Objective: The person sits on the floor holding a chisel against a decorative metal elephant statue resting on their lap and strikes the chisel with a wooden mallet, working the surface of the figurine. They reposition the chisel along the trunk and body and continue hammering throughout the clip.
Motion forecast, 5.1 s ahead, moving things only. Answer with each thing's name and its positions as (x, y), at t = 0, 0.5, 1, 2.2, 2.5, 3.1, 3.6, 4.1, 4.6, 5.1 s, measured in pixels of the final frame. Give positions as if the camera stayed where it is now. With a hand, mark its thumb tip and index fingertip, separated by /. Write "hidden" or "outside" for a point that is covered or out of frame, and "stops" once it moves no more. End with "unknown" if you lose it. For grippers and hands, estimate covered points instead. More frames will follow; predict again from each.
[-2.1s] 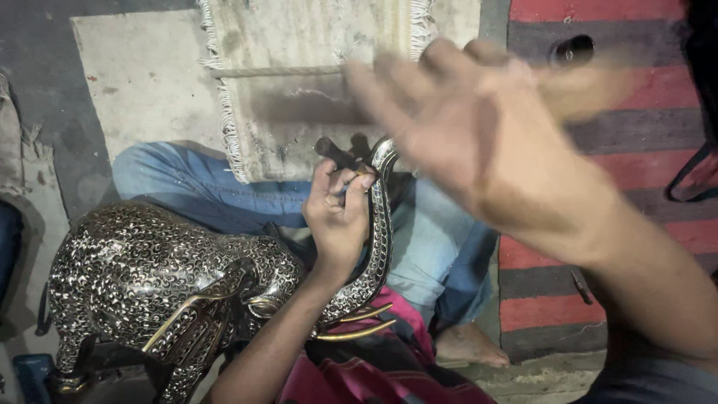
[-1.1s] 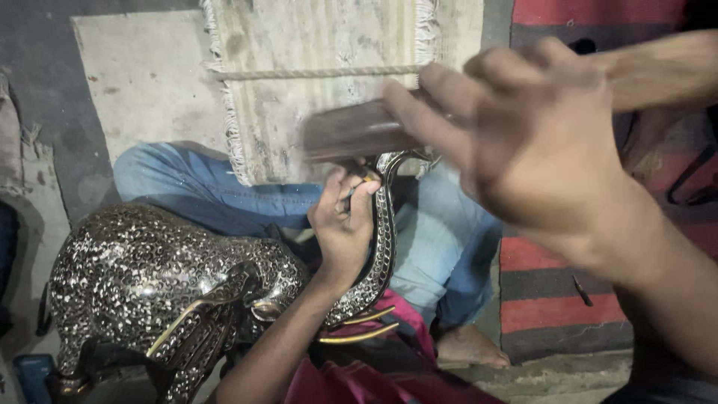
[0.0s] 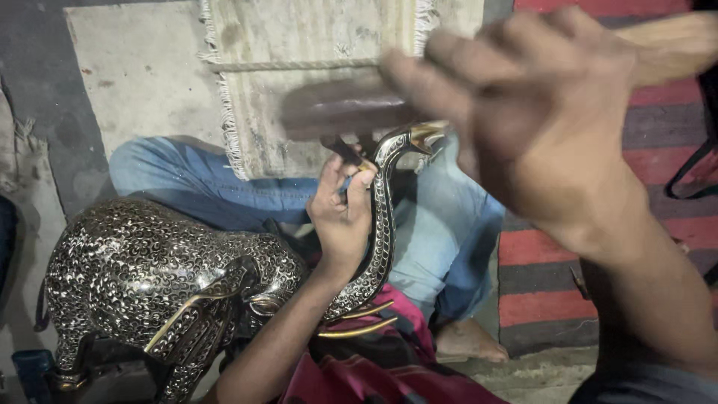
wooden mallet: (482, 81) (453, 96) (370, 119) (458, 132) (470, 125) (462, 115) (471, 127) (487, 136) (500, 144) (495, 148)
small metal chisel: (349, 154) (344, 167) (348, 169) (361, 177) (358, 170) (342, 164) (352, 174) (363, 182) stops
left hand: (364, 172)/(356, 154) (366, 186)/(354, 165) (366, 185)/(353, 171) (365, 186)/(364, 179) (366, 186)/(362, 174) (363, 184)/(358, 170) (369, 191)/(360, 175) (370, 193)/(364, 178) (367, 193)/(372, 189) (367, 195)/(373, 188)
right hand: (439, 102)/(380, 55) (428, 119)/(390, 68) (398, 117)/(321, 50) (463, 145)/(417, 91) (459, 127)/(403, 86) (485, 122)/(431, 83) (442, 142)/(394, 100) (478, 161)/(402, 103) (483, 159)/(430, 115) (483, 156)/(413, 110)

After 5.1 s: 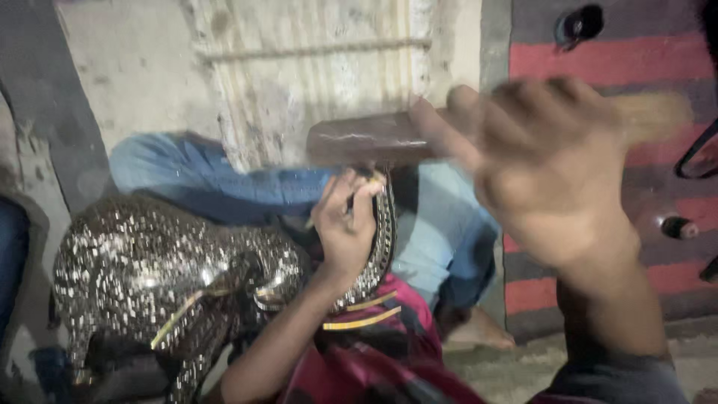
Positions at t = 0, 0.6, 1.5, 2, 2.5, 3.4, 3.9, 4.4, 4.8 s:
wooden mallet: (494, 130) (488, 106) (461, 114) (476, 130) (499, 137) (492, 61) (484, 111) (498, 139) (479, 143)
small metal chisel: (366, 172) (358, 165) (359, 172) (365, 180) (368, 179) (357, 170) (362, 181) (367, 190) (371, 195)
left hand: (368, 185)/(373, 177) (368, 182)/(363, 168) (372, 190)/(369, 176) (371, 189)/(366, 179) (367, 192)/(372, 185) (368, 188)/(366, 175) (373, 198)/(373, 195) (372, 200)/(373, 198) (375, 201)/(375, 200)
right hand: (482, 139)/(408, 93) (472, 121)/(423, 80) (467, 152)/(420, 67) (491, 162)/(417, 103) (491, 159)/(433, 111) (476, 114)/(482, 22) (514, 158)/(496, 80) (453, 148)/(400, 107) (485, 172)/(428, 111)

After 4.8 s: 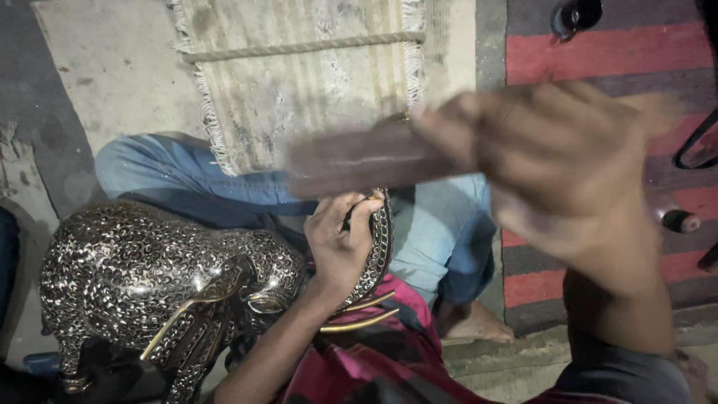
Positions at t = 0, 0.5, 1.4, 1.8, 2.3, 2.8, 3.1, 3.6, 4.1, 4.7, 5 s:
wooden mallet: (477, 143) (506, 157) (469, 131) (503, 150) (453, 158) (516, 166) (472, 169) (486, 165) (457, 145) (471, 150) (428, 132)
right hand: (483, 172)/(423, 110) (479, 162)/(435, 125) (489, 175)/(483, 96) (471, 157)/(423, 121) (476, 183)/(433, 144) (480, 168)/(445, 142) (497, 163)/(438, 130) (495, 181)/(439, 126) (468, 162)/(419, 130) (482, 156)/(443, 108) (472, 145)/(418, 90)

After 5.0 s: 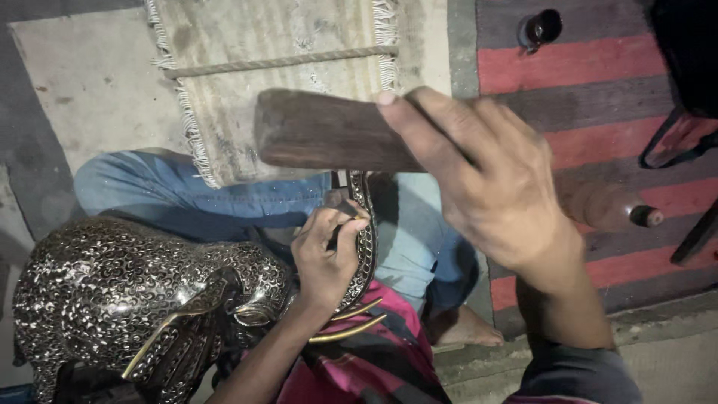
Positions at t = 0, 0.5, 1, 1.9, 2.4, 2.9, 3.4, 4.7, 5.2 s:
wooden mallet: (404, 137) (470, 168) (450, 176) (449, 174) (490, 136) (467, 149) (496, 177) (495, 182) (486, 191)
small metal chisel: (347, 206) (355, 215) (355, 216) (357, 216) (350, 203) (352, 215) (356, 225) (359, 223) (358, 217)
right hand: (446, 148)/(392, 98) (431, 169)/(380, 142) (478, 161)/(420, 137) (471, 182)/(438, 129) (486, 178)/(480, 108) (472, 179)/(472, 111) (462, 192)/(407, 163) (485, 189)/(436, 163) (476, 201)/(425, 150)

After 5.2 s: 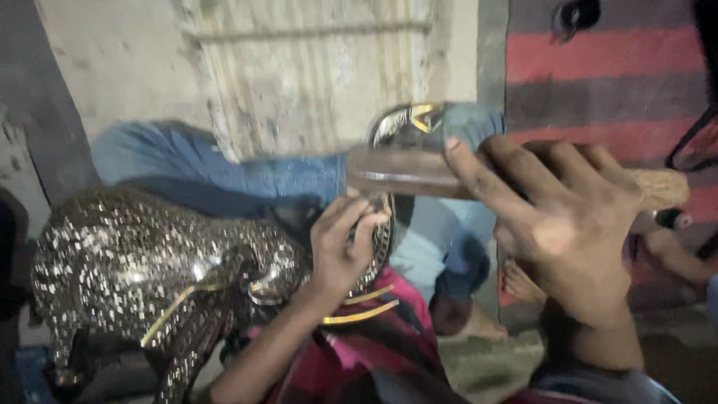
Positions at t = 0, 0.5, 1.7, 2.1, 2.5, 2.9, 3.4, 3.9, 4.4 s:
wooden mallet: (516, 180) (498, 155) (519, 175) (508, 174) (506, 183) (508, 182) (514, 165) (489, 170) (468, 171)
small metal chisel: (375, 201) (374, 198) (378, 217) (379, 219) (380, 216) (381, 219) (379, 207) (377, 210) (377, 217)
left hand: (373, 212)/(378, 204) (378, 208)/(372, 203) (378, 222)/(379, 218) (378, 225)/(379, 219) (373, 224)/(381, 220) (377, 225)/(385, 217) (378, 221)/(382, 213) (379, 222)/(381, 216) (379, 230)/(377, 225)
right hand: (503, 191)/(455, 133) (493, 201)/(488, 135) (523, 181)/(508, 159) (504, 166)/(498, 156) (507, 193)/(491, 161) (503, 196)/(493, 160) (528, 193)/(516, 147) (490, 182)/(475, 151) (472, 200)/(470, 140)

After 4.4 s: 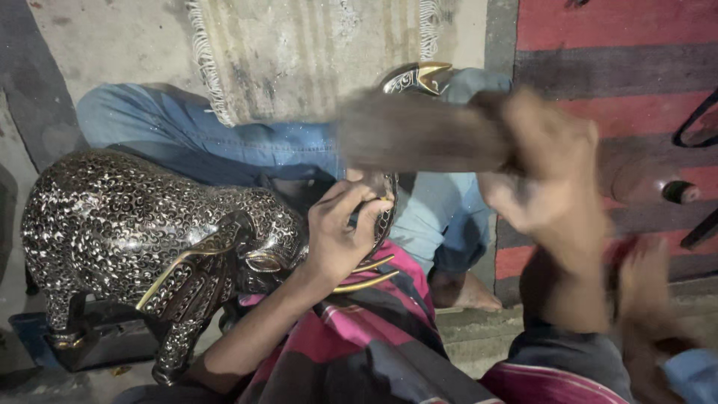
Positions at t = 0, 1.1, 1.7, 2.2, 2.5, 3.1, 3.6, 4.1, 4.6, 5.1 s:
wooden mallet: (477, 137) (488, 162) (478, 160) (482, 153) (465, 150) (476, 170) (468, 156) (473, 176) (473, 175) (493, 144)
small metal chisel: (378, 189) (380, 198) (380, 192) (380, 187) (379, 194) (381, 203) (380, 204) (380, 207) (383, 205) (383, 190)
left hand: (380, 202)/(377, 196) (374, 208)/(383, 205) (379, 205)/(387, 201) (377, 197)/(380, 189) (379, 208)/(376, 200) (376, 209)/(378, 205) (368, 213)/(382, 207) (371, 217)/(382, 214) (369, 218)/(384, 211) (377, 209)/(384, 204)
right hand: (479, 168)/(480, 103) (494, 160)/(484, 134) (492, 181)/(493, 141) (491, 160)/(475, 130) (487, 157)/(472, 127) (487, 179)/(465, 133) (471, 164)/(465, 119) (504, 175)/(469, 130) (498, 179)/(486, 154) (500, 163)/(496, 111)

